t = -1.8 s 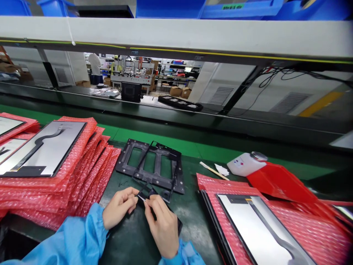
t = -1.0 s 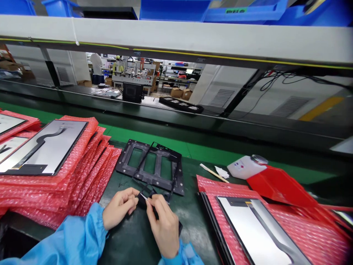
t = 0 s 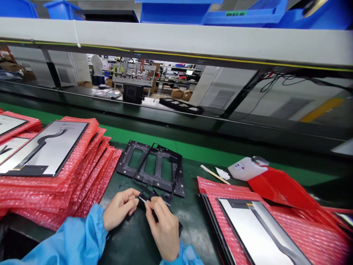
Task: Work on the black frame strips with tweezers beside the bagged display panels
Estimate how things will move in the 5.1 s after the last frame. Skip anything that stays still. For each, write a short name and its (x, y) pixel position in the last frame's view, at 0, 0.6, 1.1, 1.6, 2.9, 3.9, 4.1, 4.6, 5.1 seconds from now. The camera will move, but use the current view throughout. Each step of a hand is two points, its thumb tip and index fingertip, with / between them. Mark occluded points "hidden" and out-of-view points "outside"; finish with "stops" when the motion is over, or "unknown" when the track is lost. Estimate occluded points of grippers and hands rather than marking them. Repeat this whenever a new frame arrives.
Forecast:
black tweezers with pale tips: (147, 203) (146, 205) (148, 203) (148, 202) (148, 202) (152, 203) (156, 203) (159, 201) (149, 202)
left hand: (140, 197)/(144, 198) (141, 197)/(143, 199) (141, 196)/(143, 198) (140, 196)/(143, 197) (141, 196)/(143, 198) (131, 185)/(129, 191) (126, 182)/(124, 187) (135, 197)/(140, 198) (137, 196)/(142, 197)
right hand: (149, 204)/(148, 208) (150, 205)/(148, 208) (150, 205)/(148, 203) (150, 204)/(148, 206) (150, 204)/(148, 205) (150, 205)/(150, 203) (153, 202)/(153, 201) (156, 201)/(154, 197) (150, 204)/(147, 203)

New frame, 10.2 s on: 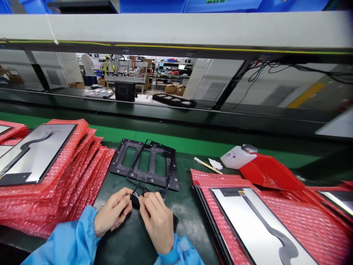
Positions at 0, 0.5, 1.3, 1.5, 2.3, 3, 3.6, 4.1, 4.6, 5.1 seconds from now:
right hand: (143, 199)/(139, 204) (143, 199)/(139, 203) (143, 199)/(140, 197) (142, 200)/(139, 198) (141, 198)/(138, 200) (147, 196)/(144, 197) (141, 198)/(139, 197) stops

